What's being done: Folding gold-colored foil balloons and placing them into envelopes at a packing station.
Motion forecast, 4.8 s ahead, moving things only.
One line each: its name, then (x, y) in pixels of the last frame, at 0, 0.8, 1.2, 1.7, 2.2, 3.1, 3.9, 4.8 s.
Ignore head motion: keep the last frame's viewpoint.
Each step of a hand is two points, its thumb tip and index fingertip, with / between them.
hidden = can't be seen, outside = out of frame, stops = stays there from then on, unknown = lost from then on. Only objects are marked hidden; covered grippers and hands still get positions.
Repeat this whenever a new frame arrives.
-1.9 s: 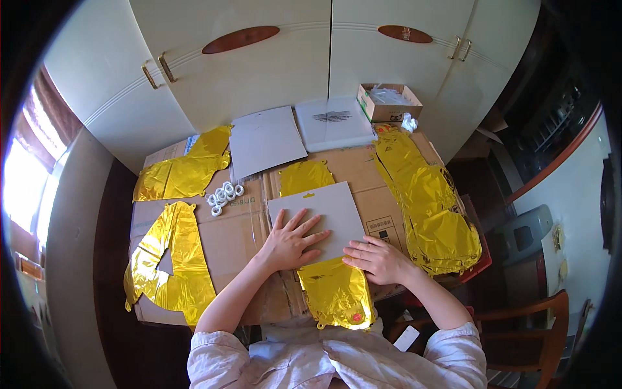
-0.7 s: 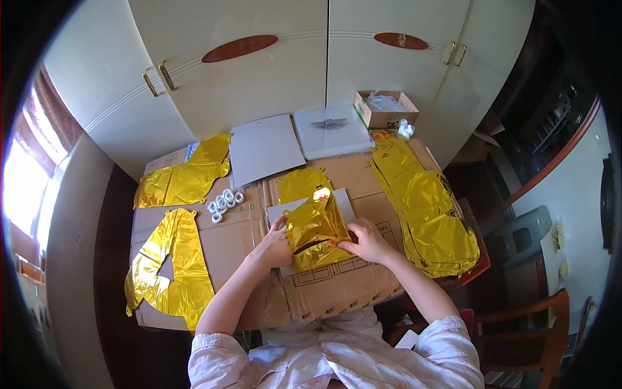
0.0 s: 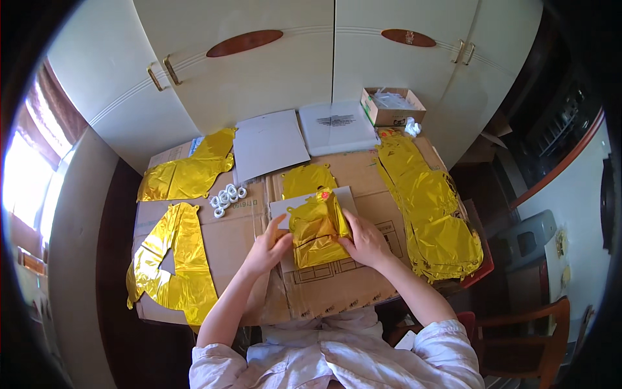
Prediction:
grey card with hang slot: (282, 216) (281, 226) (281, 226) (281, 226) (281, 226) (281, 226) (281, 226) (286, 251)
left hand: (291, 239)/(285, 213) (343, 294)/(347, 265) (337, 289)/(331, 247) (338, 291)/(337, 250) (338, 293)/(341, 254) (338, 293)/(343, 255) (339, 294)/(343, 255) (344, 307)/(346, 275)
right hand: (342, 239)/(346, 212) (341, 237)/(337, 220) (341, 237)/(337, 220) (341, 258)/(339, 216) (349, 259)/(338, 215) (342, 218)/(335, 202) (313, 232)/(305, 213) (320, 243)/(314, 223)

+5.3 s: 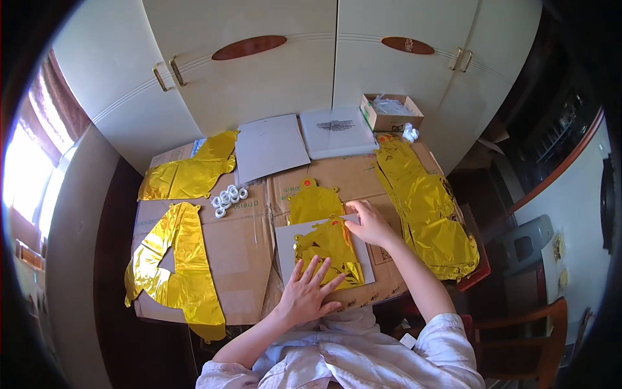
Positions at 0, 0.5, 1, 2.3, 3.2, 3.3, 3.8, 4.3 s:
grey card with hang slot: (287, 251) (287, 250) (352, 184) (383, 197) stops
right hand: (346, 223)/(349, 205) (347, 219)/(350, 217) (391, 159)/(388, 159) (315, 251)/(312, 225) (296, 230)/(302, 227) (293, 229)/(299, 227) (289, 228)/(296, 223) (284, 221)/(293, 214)

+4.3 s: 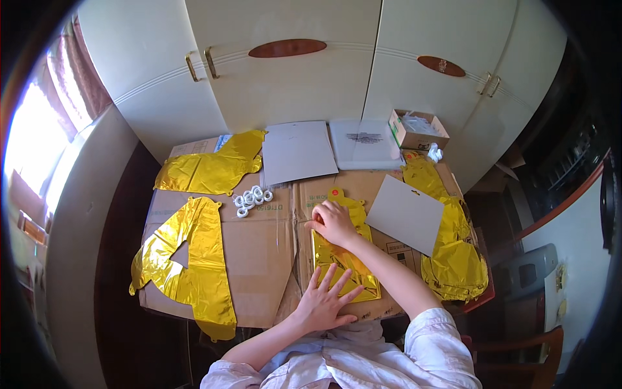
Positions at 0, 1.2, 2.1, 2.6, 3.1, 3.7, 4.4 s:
gold foil balloon: (340, 251) (342, 249) (344, 245) (348, 246) (344, 223) stops
grey card with hang slot: (405, 215) (405, 215) (405, 215) (405, 215) (406, 211) (407, 209) (348, 274)
right hand: (306, 228)/(315, 222) (322, 251)/(314, 242) (362, 279)/(360, 265) (373, 267)/(374, 250) (401, 240)/(390, 223) (414, 223)/(406, 209) (384, 306)/(393, 275)

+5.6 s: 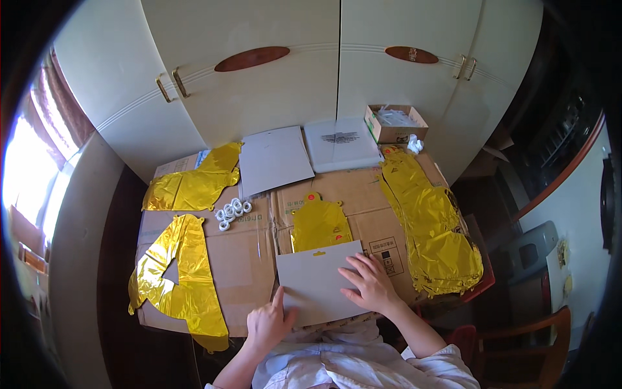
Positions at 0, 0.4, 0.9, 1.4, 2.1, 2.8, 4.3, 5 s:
gold foil balloon: (321, 229) (321, 229) (319, 227) (317, 229) (320, 226) (319, 225) (322, 272) (326, 274)
grey card with hang slot: (324, 284) (325, 276) (327, 279) (328, 283) (329, 282) (329, 280) (354, 301) (357, 305)
left hand: (294, 313)/(278, 285) (341, 319)/(337, 280) (340, 321)/(342, 286) (340, 326)/(346, 297) unknown
right hand: (343, 291)/(342, 270) (344, 289)/(342, 268) (337, 236)/(341, 208) (332, 240)/(333, 204) (332, 228)/(338, 199) (337, 237)/(339, 227) (349, 274)/(339, 269) (348, 278)/(339, 271)

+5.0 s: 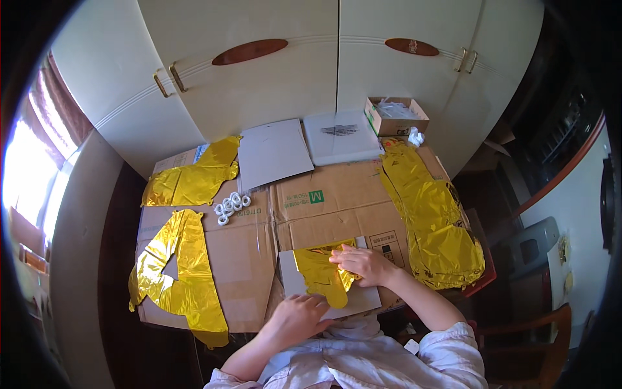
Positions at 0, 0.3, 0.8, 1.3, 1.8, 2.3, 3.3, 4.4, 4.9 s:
gold foil balloon: (325, 269) (333, 273) (335, 271) (333, 273) (330, 270) (332, 277) (337, 274) (340, 273) (328, 272)
grey card with hang slot: (358, 298) (358, 298) (358, 298) (358, 298) (358, 298) (358, 298) (314, 306) (357, 298) (356, 300)
left hand: (330, 322)/(326, 304) (331, 272)/(324, 244) (339, 276)/(326, 245) (336, 278)/(326, 247) (325, 279)/(309, 246) (335, 266)/(337, 237) (343, 272)/(351, 245) (346, 278)/(344, 241) (303, 287)/(295, 253)
right hand: (348, 273)/(338, 265) (345, 276)/(339, 266) (344, 267)/(338, 252) (336, 267)/(337, 243) (340, 266)/(349, 238) (341, 266)/(348, 237) (353, 314)/(350, 309) (351, 259)/(351, 241) (350, 261)/(351, 239)

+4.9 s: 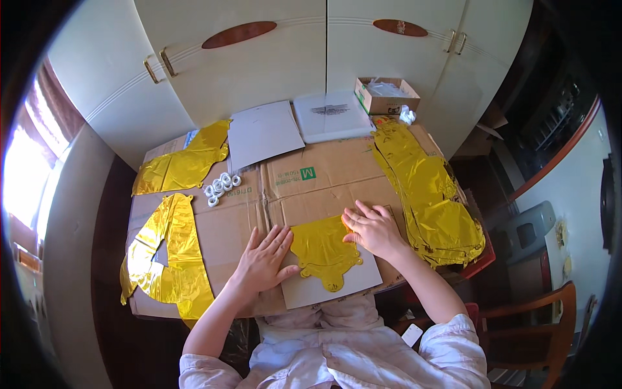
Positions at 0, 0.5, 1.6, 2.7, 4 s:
grey card with hang slot: (354, 277) (354, 275) (360, 292) (409, 209) (409, 209)
left hand: (298, 266)/(288, 232) (334, 239)/(345, 213) (338, 247)/(348, 218) (339, 247)/(348, 216) (316, 253)/(324, 227)
right hand: (345, 239)/(345, 216) (346, 245)/(349, 219) (399, 305)/(399, 305) (370, 272)/(364, 265) (339, 277)/(335, 261)

